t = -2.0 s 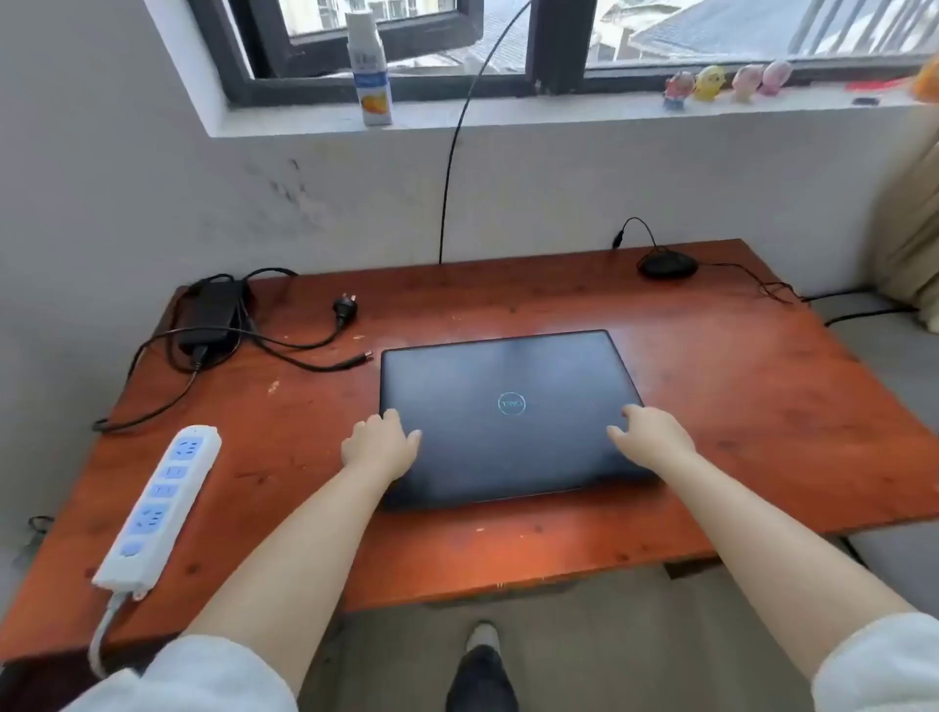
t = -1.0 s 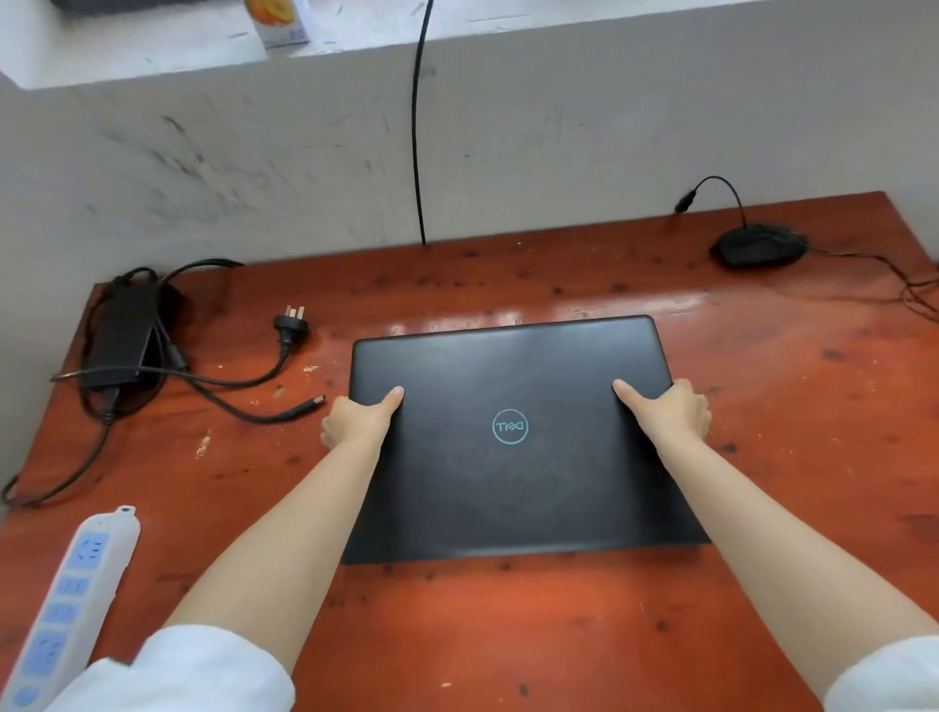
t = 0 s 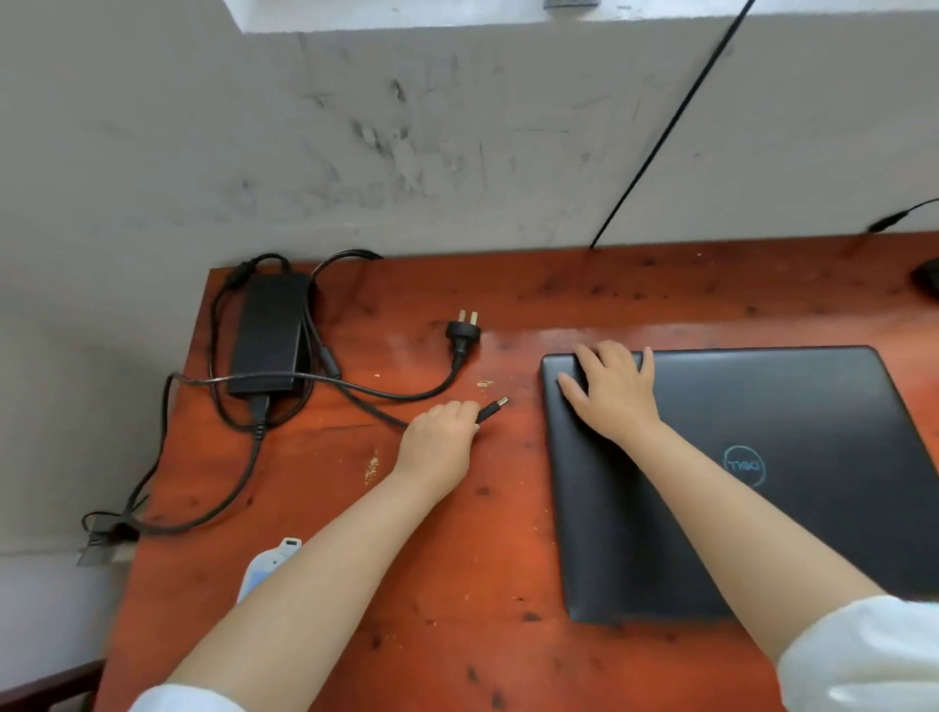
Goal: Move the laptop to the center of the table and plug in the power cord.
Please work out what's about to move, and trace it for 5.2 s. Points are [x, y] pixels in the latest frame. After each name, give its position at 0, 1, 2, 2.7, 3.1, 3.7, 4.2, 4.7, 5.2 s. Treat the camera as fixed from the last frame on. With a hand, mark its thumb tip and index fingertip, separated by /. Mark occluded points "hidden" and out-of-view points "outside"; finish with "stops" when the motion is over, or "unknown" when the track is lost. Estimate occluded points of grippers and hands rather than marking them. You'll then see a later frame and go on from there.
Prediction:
black power cord with adapter: [301, 352] [298, 355] [296, 351] [292, 349] [287, 346] [270, 356] [273, 355] stops
left hand: [471, 428]/[468, 422] [484, 415]/[489, 411] [509, 384]/[498, 398] [458, 332]/[439, 330] [336, 455]/[311, 447] [205, 596]/[224, 558] [238, 586]/[238, 572] [230, 584]/[236, 568] [230, 590]/[231, 576]
right hand: [564, 374]/[579, 347] [565, 381]/[575, 367] [569, 374]/[575, 359] [574, 373]/[578, 359] [566, 411]/[577, 407] [350, 635]/[379, 586] [350, 638]/[378, 592] stops

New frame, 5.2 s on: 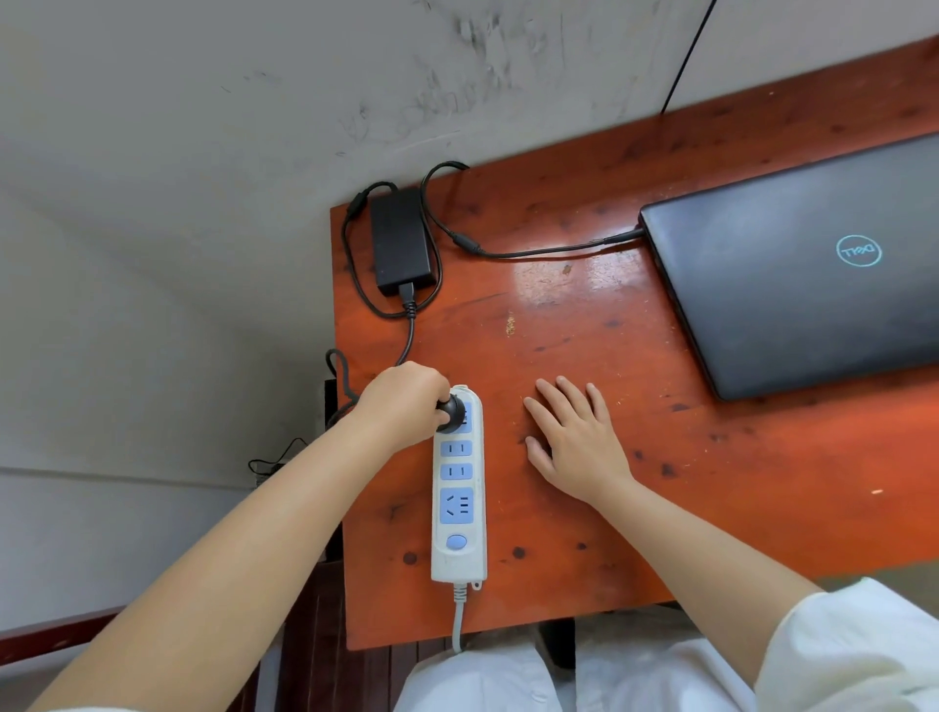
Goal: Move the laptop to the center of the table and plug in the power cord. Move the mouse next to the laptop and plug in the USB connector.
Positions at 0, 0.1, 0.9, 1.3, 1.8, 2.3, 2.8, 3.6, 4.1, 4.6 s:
black power cord with adapter: [405, 257] [405, 257] [402, 256] [399, 257] [404, 257] [386, 249] stops
left hand: [440, 403]/[432, 402] [440, 402]/[432, 401] [439, 403]/[434, 399] [449, 407]/[445, 405] [449, 403]/[446, 404] [652, 310]/[622, 290] outside outside/[922, 165] outside/[913, 183] outside/[914, 187]
right hand: [533, 443]/[538, 424] [533, 443]/[538, 424] [532, 444]/[536, 424] [534, 446]/[538, 428] [534, 450]/[538, 435] [774, 314]/[768, 285] outside outside outside outside

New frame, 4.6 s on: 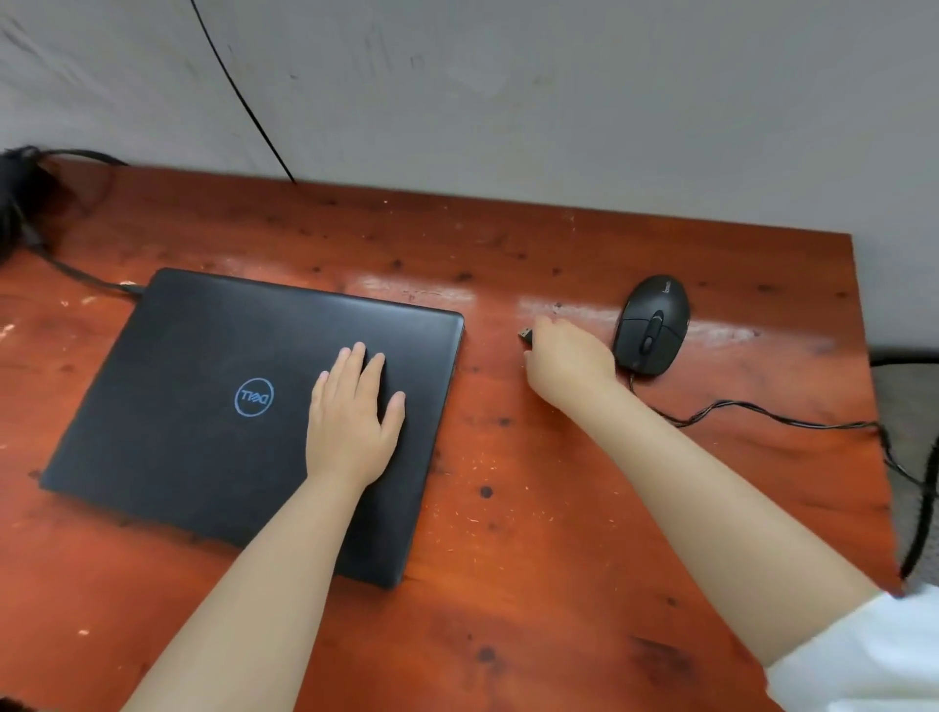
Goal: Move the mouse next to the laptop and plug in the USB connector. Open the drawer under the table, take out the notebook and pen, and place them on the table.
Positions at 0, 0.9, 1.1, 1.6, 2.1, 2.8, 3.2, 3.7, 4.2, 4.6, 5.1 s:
black wired mouse: [651, 324] [651, 324] [651, 324] [651, 324] [648, 323] [489, 580] [471, 634] [473, 652] stops
wooden drawer: hidden hidden hidden hidden hidden hidden hidden [282, 601] [282, 601] [295, 587] [280, 607]
left hand: [392, 391]/[372, 354] [393, 393]/[370, 358] [393, 394]/[370, 358] [399, 388]/[371, 361] [391, 395]/[370, 363] [378, 425]/[380, 389] [247, 566]/[267, 530] outside [206, 608]/[177, 565] [211, 578]/[172, 541] [196, 585]/[153, 549]
right hand: [535, 348]/[540, 331] [481, 396]/[482, 385] [478, 391]/[482, 381] [463, 385]/[478, 387] [605, 314]/[680, 276] [513, 631]/[459, 607] outside/[439, 655] outside [335, 635]/[400, 627] [370, 615]/[429, 609] [357, 646]/[405, 629]

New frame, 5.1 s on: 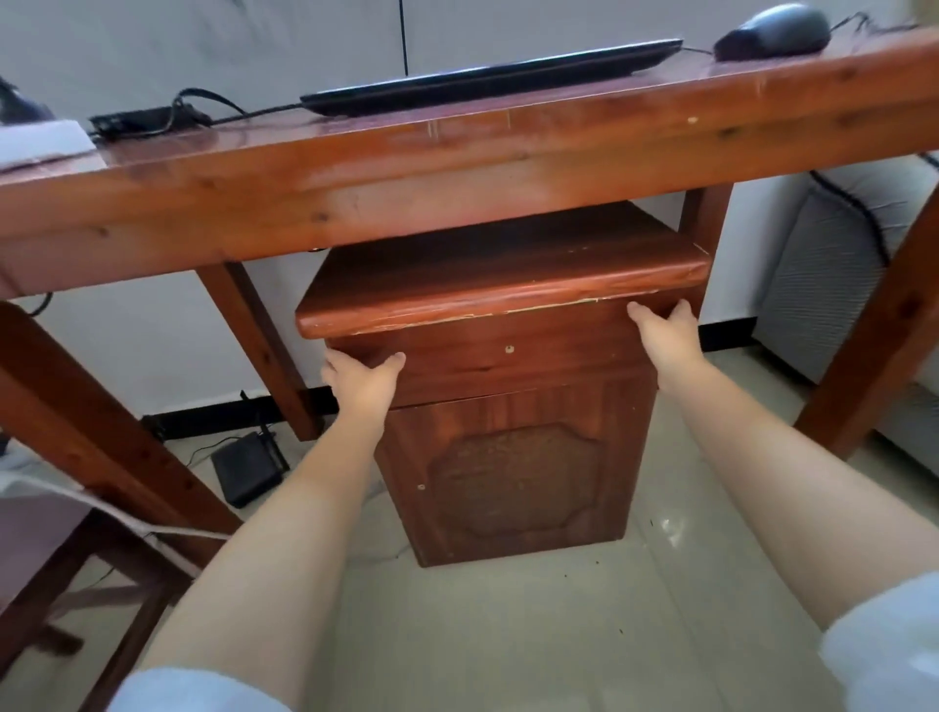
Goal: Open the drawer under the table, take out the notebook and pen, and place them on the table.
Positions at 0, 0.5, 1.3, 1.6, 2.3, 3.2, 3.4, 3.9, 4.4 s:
wooden drawer: [509, 352] [507, 354] [520, 391] [527, 459] [522, 476] stops
gray ring-bound notebook: hidden hidden [502, 331] [502, 331] [511, 389] [510, 396] [508, 395] [506, 399] [473, 310]
silver pen: hidden hidden hidden hidden hidden [594, 371] [597, 367] [634, 368] [647, 298]
left hand: [400, 347]/[325, 344] [369, 366]/[331, 353] [362, 392]/[309, 399] [375, 461]/[329, 484] [446, 432]/[430, 438] [468, 448]/[429, 423] [471, 448]/[432, 420] [485, 484]/[470, 419] [435, 348]/[443, 335]
right hand: [633, 297]/[663, 299] [636, 302]/[659, 298] [683, 344]/[700, 340] [679, 421]/[712, 429] [544, 452]/[550, 446] [563, 410]/[588, 405] [572, 413]/[587, 404] [590, 384]/[593, 392] [608, 286]/[605, 314]

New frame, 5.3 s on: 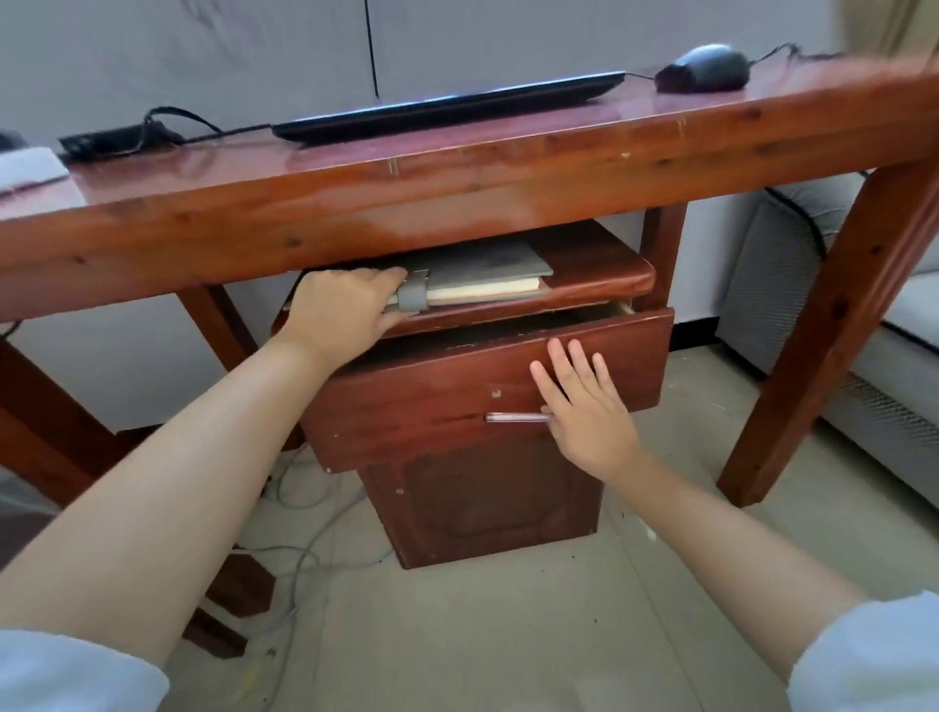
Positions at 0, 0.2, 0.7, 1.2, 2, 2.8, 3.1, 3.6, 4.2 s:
wooden drawer: [494, 393] [497, 389] [489, 379] [480, 355] [480, 355] [480, 355] hidden hidden hidden
gray ring-bound notebook: [440, 273] [441, 270] [439, 268] [448, 284] [482, 311] outside outside [125, 94] [122, 108]
silver pen: [528, 418] [530, 424] [482, 453] [501, 388] [632, 333] outside outside [222, 101] [245, 101]
left hand: [390, 320]/[389, 283] [384, 327]/[384, 292] [399, 308]/[392, 273] [413, 344]/[398, 308] [456, 355]/[398, 377] outside outside/[0, 68] [71, 145]/[27, 189] [67, 148]/[19, 181]
right hand: [560, 434]/[544, 378] [557, 438]/[540, 370] [540, 475]/[496, 418] [511, 387]/[494, 366] [567, 324]/[576, 325] outside outside [224, 88]/[238, 110] [233, 102]/[245, 129]

